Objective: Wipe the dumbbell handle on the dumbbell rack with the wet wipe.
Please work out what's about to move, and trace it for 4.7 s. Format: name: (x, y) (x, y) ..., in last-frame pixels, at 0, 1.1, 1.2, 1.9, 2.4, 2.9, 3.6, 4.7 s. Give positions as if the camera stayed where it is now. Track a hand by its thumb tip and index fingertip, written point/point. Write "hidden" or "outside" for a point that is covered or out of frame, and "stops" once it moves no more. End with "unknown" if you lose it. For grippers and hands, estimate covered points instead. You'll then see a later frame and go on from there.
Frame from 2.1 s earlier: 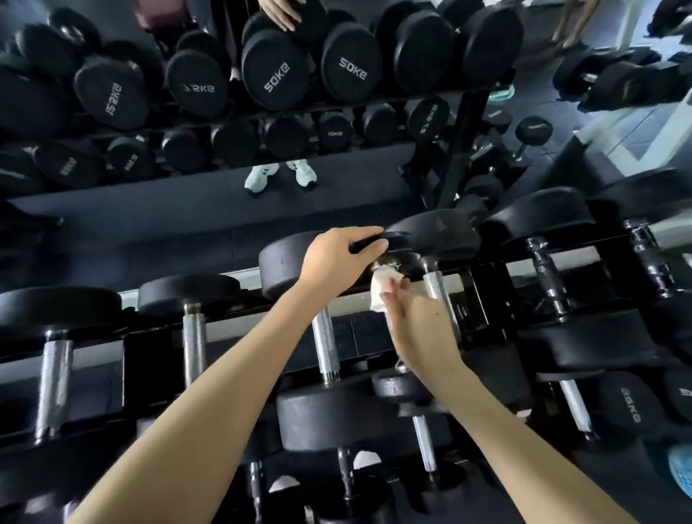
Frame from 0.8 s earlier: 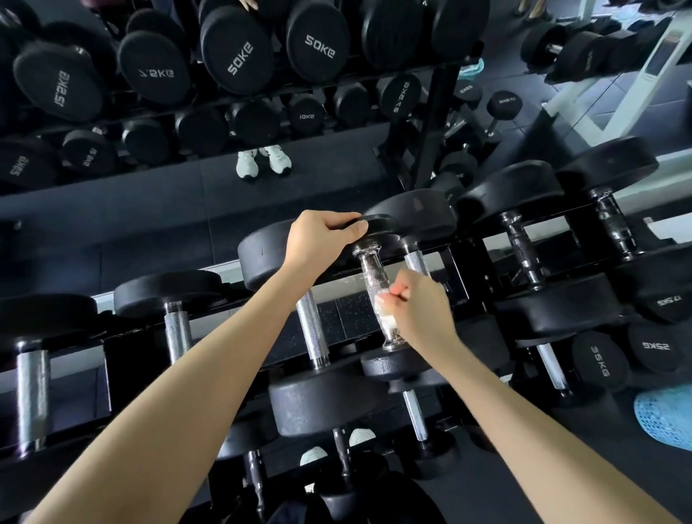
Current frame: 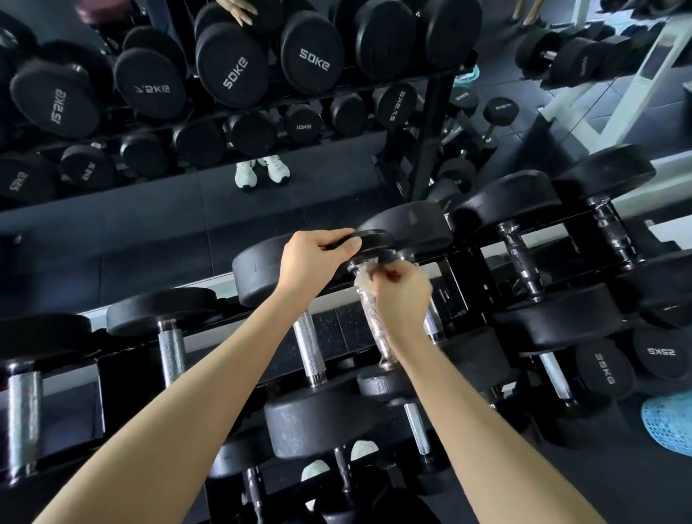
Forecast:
white wet wipe: (365, 278) (406, 349) (410, 339) (378, 304) (368, 274) (375, 272) (373, 296) (388, 307)
left hand: (356, 237)/(355, 228) (359, 236)/(356, 227) (359, 239)/(355, 227) (358, 260)/(366, 236) (361, 232)/(360, 234) (361, 234)/(361, 234) (363, 234)/(361, 233) (366, 245)/(365, 227)
right hand: (377, 268)/(370, 269) (391, 349)/(404, 341) (397, 333)/(409, 329) (361, 302)/(369, 299) (353, 265)/(361, 275) (362, 269)/(368, 288) (369, 300)/(365, 301) (376, 309)/(397, 310)

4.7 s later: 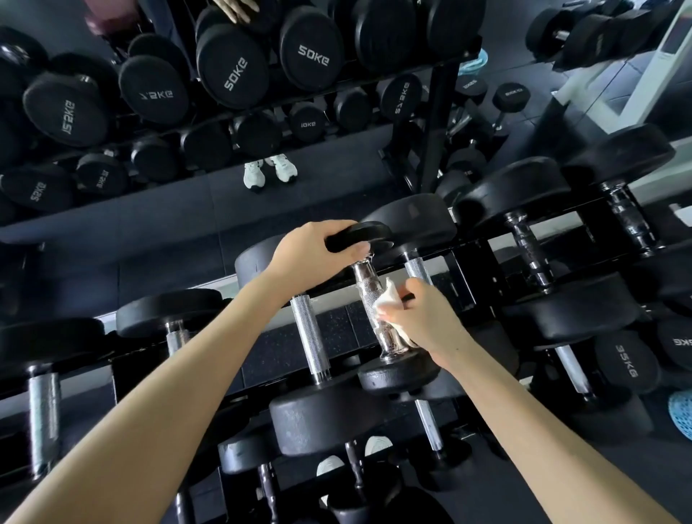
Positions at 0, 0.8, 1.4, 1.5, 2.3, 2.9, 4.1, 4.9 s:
white wet wipe: (389, 304) (367, 278) (385, 320) (391, 331) (373, 285) (403, 334) (278, 335) (72, 417)
small black dumbbell with contoured chrome handle: (377, 307) (378, 306) (377, 305) (376, 305) (378, 307) (377, 306) (275, 340) (75, 416)
left hand: (363, 241)/(363, 223) (361, 229)/(361, 222) (362, 228)/(360, 222) (361, 228)/(361, 222) (362, 226)/(360, 218) (353, 255)/(357, 228) (211, 294)/(212, 255) (23, 375)/(32, 334)
right hand: (377, 306)/(397, 306) (361, 267)/(360, 267) (374, 325)/(390, 334) (381, 342)/(387, 338) (358, 271)/(359, 277) (393, 322)/(415, 346) (253, 322)/(263, 326) (51, 418)/(59, 409)

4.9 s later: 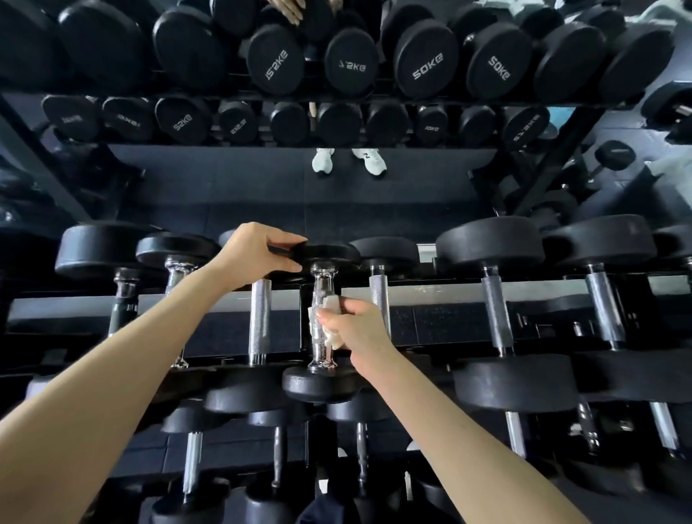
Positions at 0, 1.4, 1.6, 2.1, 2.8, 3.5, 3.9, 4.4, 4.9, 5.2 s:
white wet wipe: (330, 319) (533, 284) (500, 295) (486, 293) (488, 294) (501, 341) (497, 330) (488, 279) (490, 289) (502, 294)
left hand: (297, 271)/(304, 240) (525, 237)/(501, 213) (513, 240)/(496, 220) (506, 232)/(491, 221) (500, 240)/(497, 216) stops
right hand: (316, 314)/(317, 309) (528, 278)/(540, 301) (502, 291)/(495, 314) (494, 285)/(495, 284) (483, 284)/(490, 293) (493, 345)/(516, 344) (498, 326)/(494, 320) (484, 276)/(490, 287) (482, 270)/(487, 273) (494, 282)/(493, 288)

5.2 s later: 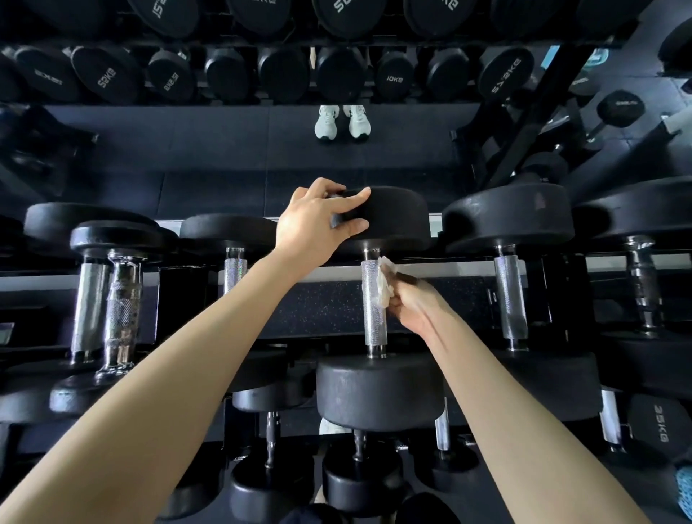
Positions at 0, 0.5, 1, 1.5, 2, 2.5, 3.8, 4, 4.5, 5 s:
white wet wipe: (385, 282) (382, 338) (364, 297) (372, 285) (374, 299) (373, 272) (375, 341) (373, 336) (365, 276) (371, 276)
left hand: (363, 216)/(366, 186) (365, 219)/(365, 189) (350, 277)/(356, 291) (369, 262)/(369, 269) (379, 282)/(371, 295) (377, 256)/(376, 280) (392, 339)/(374, 336) (385, 326)/(378, 325) (376, 259)/(372, 262) (390, 274)/(379, 286)
right hand: (376, 267)/(376, 274) (374, 328)/(405, 335) (375, 294)/(369, 271) (404, 326)/(395, 327) (418, 327)/(404, 347) (424, 327)/(414, 326) (427, 331)/(415, 329) (427, 334)/(416, 329) stops

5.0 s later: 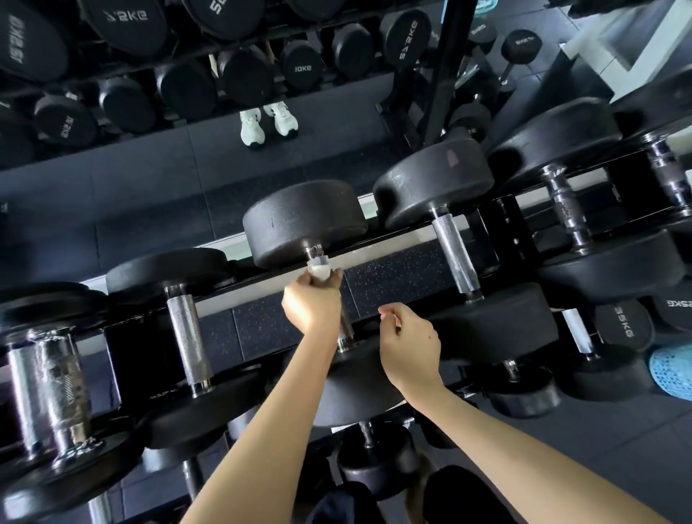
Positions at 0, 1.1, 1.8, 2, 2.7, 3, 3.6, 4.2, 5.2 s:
white wet wipe: (320, 272) (485, 241) (436, 223) (455, 235) (448, 232) (467, 285) (449, 239) (442, 236) (458, 251)
left hand: (338, 266)/(331, 280) (414, 231)/(429, 233) (447, 160)/(396, 151) (447, 156)/(397, 149) (448, 154)/(396, 151) (448, 155)/(419, 166) (445, 154)/(395, 150) (448, 155)/(400, 152) (447, 242)/(438, 244)
right hand: (391, 313)/(378, 308) (485, 242)/(486, 246) (436, 208)/(438, 216) (447, 228)/(464, 243) (440, 226)/(460, 238) (459, 274)/(473, 278) (444, 236)/(446, 231) (438, 237)/(433, 234) (467, 248)/(450, 238)

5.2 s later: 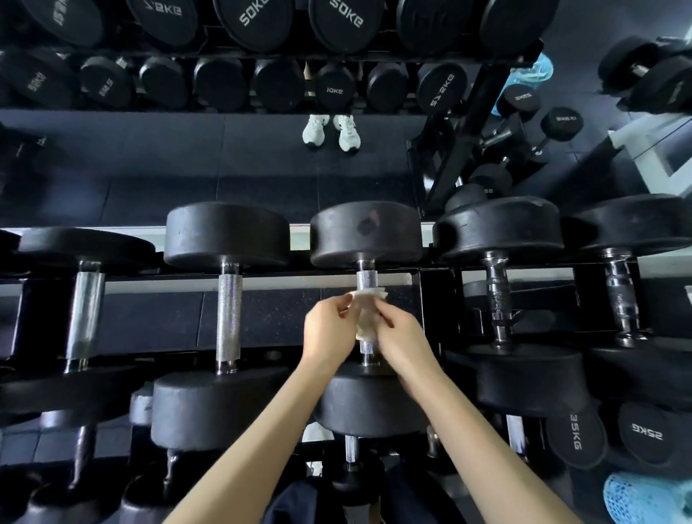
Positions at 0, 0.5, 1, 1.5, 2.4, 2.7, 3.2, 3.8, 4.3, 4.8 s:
white wet wipe: (367, 310) (362, 274) (366, 282) (369, 285) (364, 340) (367, 320) (350, 347) (506, 325) (543, 269) (496, 291)
left hand: (356, 298)/(355, 296) (366, 267)/(372, 282) (358, 264)/(368, 284) (368, 267)/(370, 286) (378, 329)/(369, 334) (383, 309)/(370, 315) (366, 344)/(352, 346) (504, 322)/(524, 337) (485, 267)/(475, 249) (515, 195)/(473, 177)
right hand: (372, 310)/(364, 294) (402, 336)/(387, 352) (406, 342)/(389, 353) (406, 342)/(391, 359) (408, 343)/(389, 353) (409, 343)/(391, 352) (411, 340)/(391, 352) (504, 332)/(499, 332) (561, 284)/(538, 270) (496, 284)/(498, 283)

